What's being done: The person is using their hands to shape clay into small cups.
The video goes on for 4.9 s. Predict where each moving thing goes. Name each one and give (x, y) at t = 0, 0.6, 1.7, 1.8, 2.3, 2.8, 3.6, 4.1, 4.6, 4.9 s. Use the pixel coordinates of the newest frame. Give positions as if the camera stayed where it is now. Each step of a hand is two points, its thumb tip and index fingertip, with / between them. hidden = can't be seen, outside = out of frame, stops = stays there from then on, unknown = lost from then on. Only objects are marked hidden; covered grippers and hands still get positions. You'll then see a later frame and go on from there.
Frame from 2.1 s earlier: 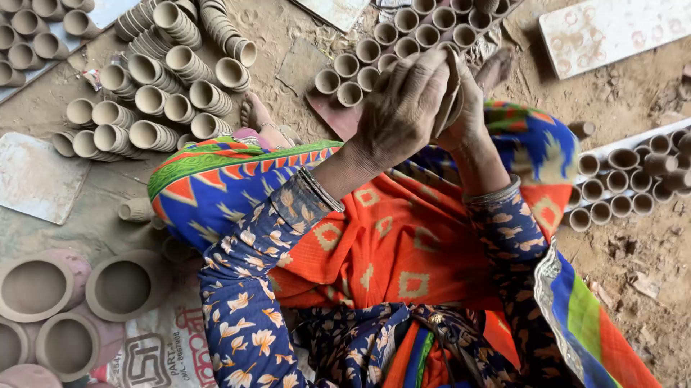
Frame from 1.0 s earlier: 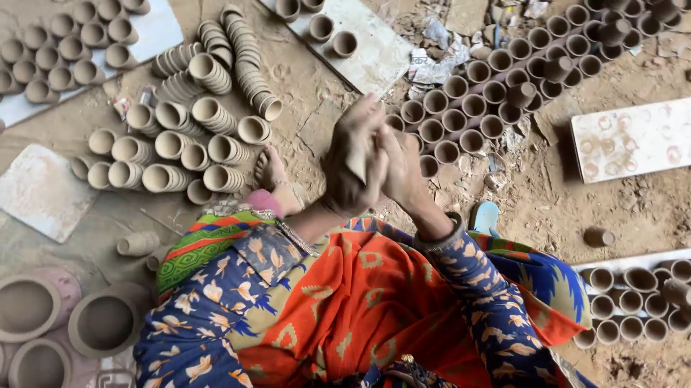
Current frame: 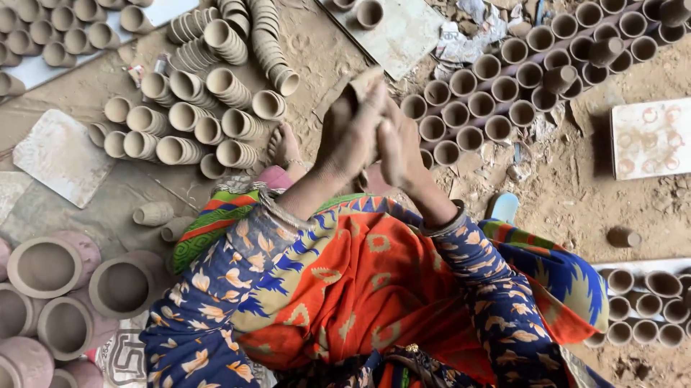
small clay cup: (378, 135) (384, 150) hidden hidden hidden (396, 151) (398, 157) (399, 161) (383, 151) (422, 142)
flat piece of sandpaper: (366, 88) (369, 132) hidden hidden hidden (383, 115) (388, 122) (392, 127) (371, 110) (366, 106)
left hand: (378, 85)/(388, 79) (387, 88)/(405, 88) (443, 163)/(472, 129) (420, 121)/(436, 88) (452, 181)/(466, 137) (398, 78)/(417, 77) (435, 125)/(434, 80) (410, 105)/(414, 79) (386, 79)/(403, 75) (376, 68)/(386, 75)
right hand: (392, 122)/(368, 85) (384, 139)/(381, 127) (420, 135)/(404, 117) (423, 134)/(406, 119) (399, 137)/(387, 117) (395, 154)/(386, 124) (400, 137)/(388, 123) (401, 165)/(394, 132) (387, 138)/(375, 132) (444, 121)/(391, 136)

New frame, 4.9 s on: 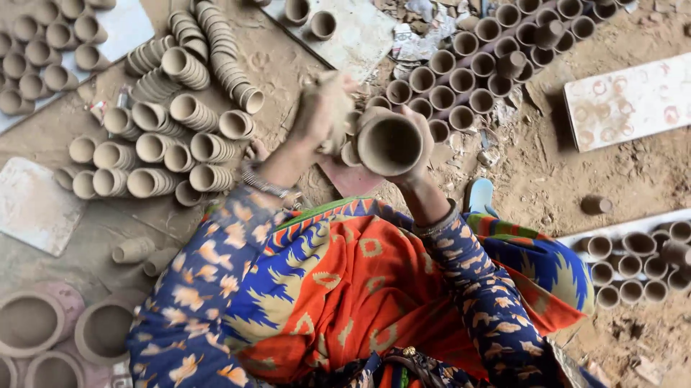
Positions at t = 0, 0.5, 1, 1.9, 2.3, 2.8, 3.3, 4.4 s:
small clay cup: (390, 143) (391, 132) (384, 126) (390, 140) (373, 125) (375, 130) (392, 114) (383, 148)
flat piece of sandpaper: (335, 113) (324, 91) (343, 123) (366, 148) (323, 136) (322, 117) (325, 141) (352, 152)
left hand: (339, 75)/(351, 80) (331, 90)/(338, 60) (390, 160)/(392, 129) (382, 154)/(388, 141) (376, 151)/(372, 149) (353, 163)/(352, 150) (342, 132)/(351, 112) (380, 168)/(382, 164)
right hand: (408, 121)/(359, 141) (401, 96)/(364, 131) (405, 100)/(373, 108) (408, 127)/(374, 124) (377, 120)/(391, 98) (375, 114)/(369, 104) (365, 117)/(395, 82) (395, 130)/(370, 134)

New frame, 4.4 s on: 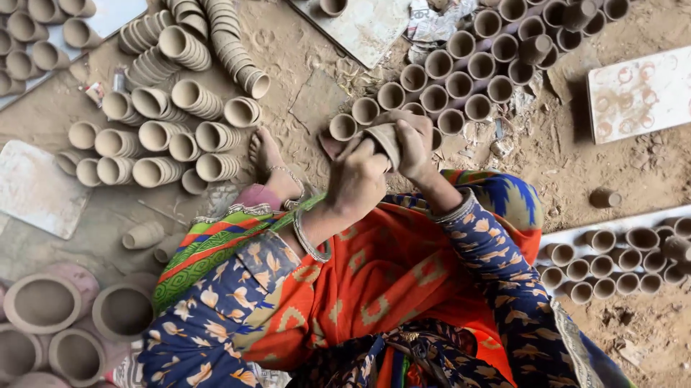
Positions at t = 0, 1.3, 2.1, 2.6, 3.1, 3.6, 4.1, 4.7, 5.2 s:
small clay cup: (387, 141) (371, 164) (363, 178) (363, 165) (361, 181) (367, 177) (388, 171) (383, 180) (378, 172)
flat piece of sandpaper: (354, 145) hidden hidden (358, 201) (359, 191) (360, 182) (284, 173) (328, 174) (330, 166)
left hand: (384, 162)/(385, 158) (372, 177)/(373, 172) (359, 188)/(357, 181) (370, 178)/(375, 174) (357, 185)/(354, 176) (364, 188)/(361, 192) (302, 166)/(304, 158) (363, 200)/(364, 174) (367, 188)/(368, 173)
right hand: (400, 122)/(374, 126) (366, 144)/(359, 139) (361, 155)/(351, 168) (369, 150)/(352, 155) (357, 154)/(349, 165) (366, 154)/(359, 165) (390, 137)/(366, 157) (383, 154)/(368, 161) (390, 154)/(371, 158)

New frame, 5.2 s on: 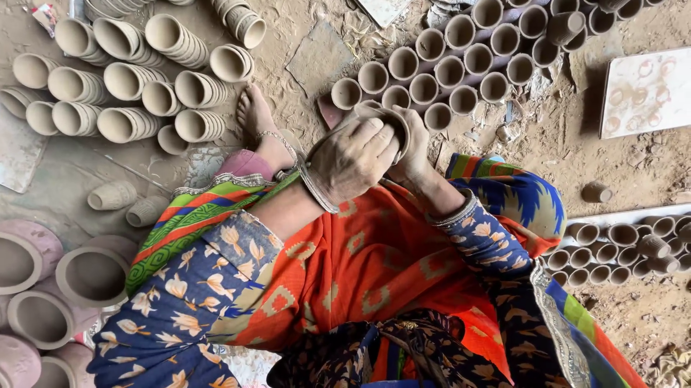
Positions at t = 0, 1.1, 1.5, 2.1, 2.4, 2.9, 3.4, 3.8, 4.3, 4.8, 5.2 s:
small clay cup: (392, 131) (384, 146) (392, 146) (401, 128) (389, 124) (382, 131) (408, 142) (420, 144) (412, 148) (406, 137) (412, 133)
flat piece of sandpaper: (351, 121) (336, 133) (303, 108) (339, 102) (337, 83) (340, 120) (367, 150) (408, 150) (389, 157) (386, 138) (359, 119)
left hand: (391, 151)/(395, 134) (376, 164)/(379, 167) (331, 138)/(363, 118) (354, 115)/(370, 94) (362, 112)/(372, 92) (382, 160)/(385, 134) (409, 177)/(411, 164) (419, 163)/(417, 159) (400, 175)/(403, 175) (407, 149)/(411, 143) (385, 161)/(399, 141)
right hand: (408, 112)/(386, 114) (375, 143)/(377, 120) (366, 157)/(372, 116) (390, 95)/(374, 143) (408, 91)/(370, 116) (407, 106)/(376, 104) (424, 125)/(412, 117) (442, 116)/(411, 121) (413, 127)/(405, 114) (419, 116)/(389, 111) (417, 102)/(395, 111)

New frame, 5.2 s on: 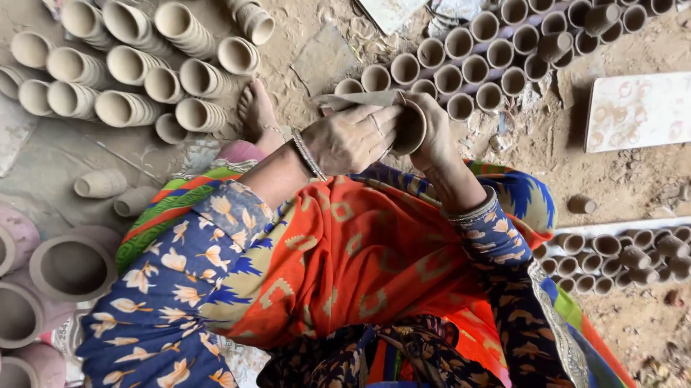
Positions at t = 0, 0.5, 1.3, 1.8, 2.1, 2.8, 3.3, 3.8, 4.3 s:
small clay cup: (406, 125) (388, 127) (410, 117) (416, 115) hidden hidden hidden hidden (428, 116)
flat piece of sandpaper: (354, 103) (363, 116) (318, 63) (349, 59) (392, 95) (397, 120) (404, 123) (411, 125) (418, 128)
left hand: (378, 147)/(393, 127) (386, 153)/(389, 143) (359, 95)/(373, 77) (375, 100)/(395, 66) (416, 152)/(452, 119) (403, 105)/(406, 74) (441, 171)/(465, 146) (491, 85)/(491, 67) (457, 83)/(471, 78)
right hand: (412, 95)/(390, 102) (407, 92)/(388, 105) (435, 79)/(412, 80) (422, 78)/(383, 111) (413, 90)/(387, 78) (374, 139)/(374, 124) (410, 108)/(407, 110) (442, 97)/(441, 57) (440, 102)/(439, 96)

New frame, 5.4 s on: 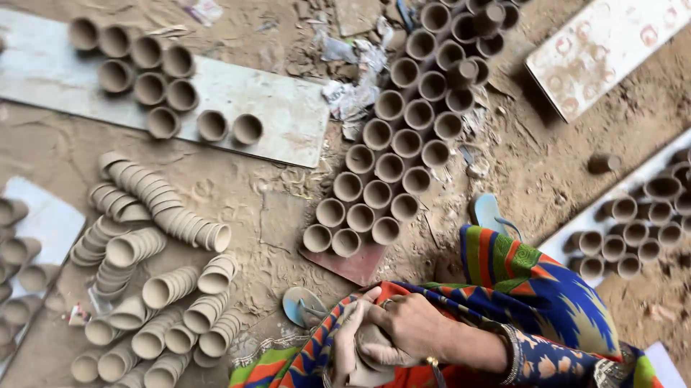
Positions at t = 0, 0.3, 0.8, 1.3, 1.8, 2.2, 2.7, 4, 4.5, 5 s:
small clay cup: (374, 345) (377, 347) (385, 343) (392, 308) (399, 319) (405, 328) (414, 340) (440, 222) (448, 220) (391, 263)
flat piece of sandpaper: (362, 364) (360, 362) (363, 351) (381, 335) (439, 357) (413, 318) (395, 291) hidden hidden (358, 243)
left hand: (356, 305)/(374, 292) (354, 308)/(373, 297) (369, 348)/(362, 306) (389, 345)/(388, 301) (429, 331)/(425, 291) (408, 288)/(405, 264) (389, 237)/(407, 238) (300, 233)/(306, 199) (289, 260)/(309, 219) (357, 255)/(368, 215)
right hand: (367, 347)/(371, 310) (374, 359)/(375, 312) (377, 353)/(374, 318) (390, 305)/(384, 299) (414, 286)/(408, 283) (411, 315)/(402, 294) (408, 341)/(394, 317) (428, 222)/(423, 214) (431, 235)/(452, 221) (400, 265)/(386, 263)

